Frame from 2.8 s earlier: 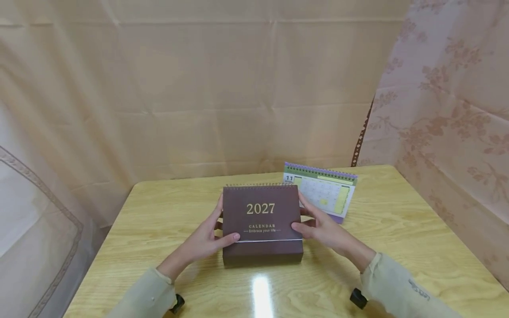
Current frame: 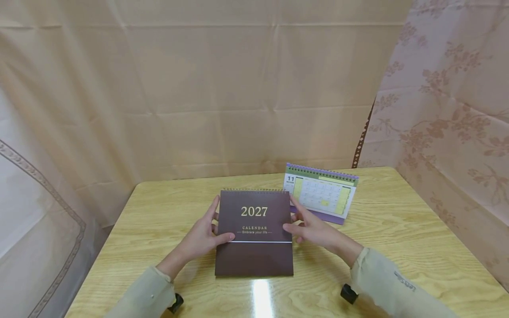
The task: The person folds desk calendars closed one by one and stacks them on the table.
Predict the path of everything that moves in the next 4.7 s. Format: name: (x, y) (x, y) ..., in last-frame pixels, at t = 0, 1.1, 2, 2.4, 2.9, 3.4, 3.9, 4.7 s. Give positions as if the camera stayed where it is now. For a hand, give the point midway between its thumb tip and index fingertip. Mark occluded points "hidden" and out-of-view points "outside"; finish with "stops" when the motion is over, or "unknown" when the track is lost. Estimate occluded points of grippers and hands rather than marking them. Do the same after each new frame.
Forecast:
left hand: (227, 214) (229, 219) (229, 222) (230, 222) (230, 225) (230, 226) (230, 230) (241, 238)
right hand: (287, 210) (284, 215) (283, 223) (284, 230) (282, 236) (280, 235) (279, 235) (273, 244)

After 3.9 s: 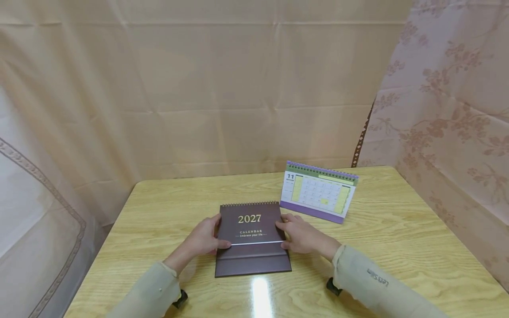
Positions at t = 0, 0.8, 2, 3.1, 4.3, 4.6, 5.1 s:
left hand: (229, 228) (240, 236) (241, 236) (259, 208) (293, 164) (297, 158) (296, 160)
right hand: (278, 233) (272, 242) (273, 242) (297, 194) (372, 165) (362, 181) (348, 184)

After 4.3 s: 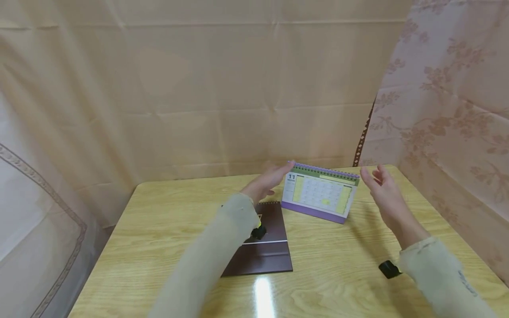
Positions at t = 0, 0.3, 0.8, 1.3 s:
right hand: (373, 165) (363, 181) (349, 184) (342, 179)

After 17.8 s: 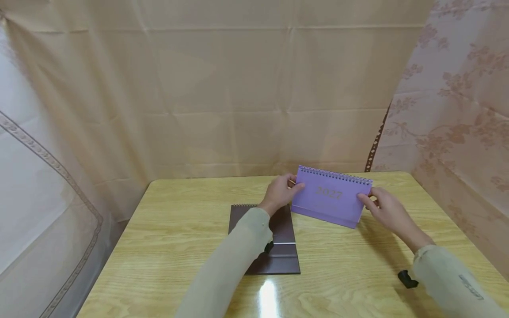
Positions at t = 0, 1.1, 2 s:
left hand: (301, 183) (301, 182) (296, 204)
right hand: (362, 197) (358, 200) (360, 219)

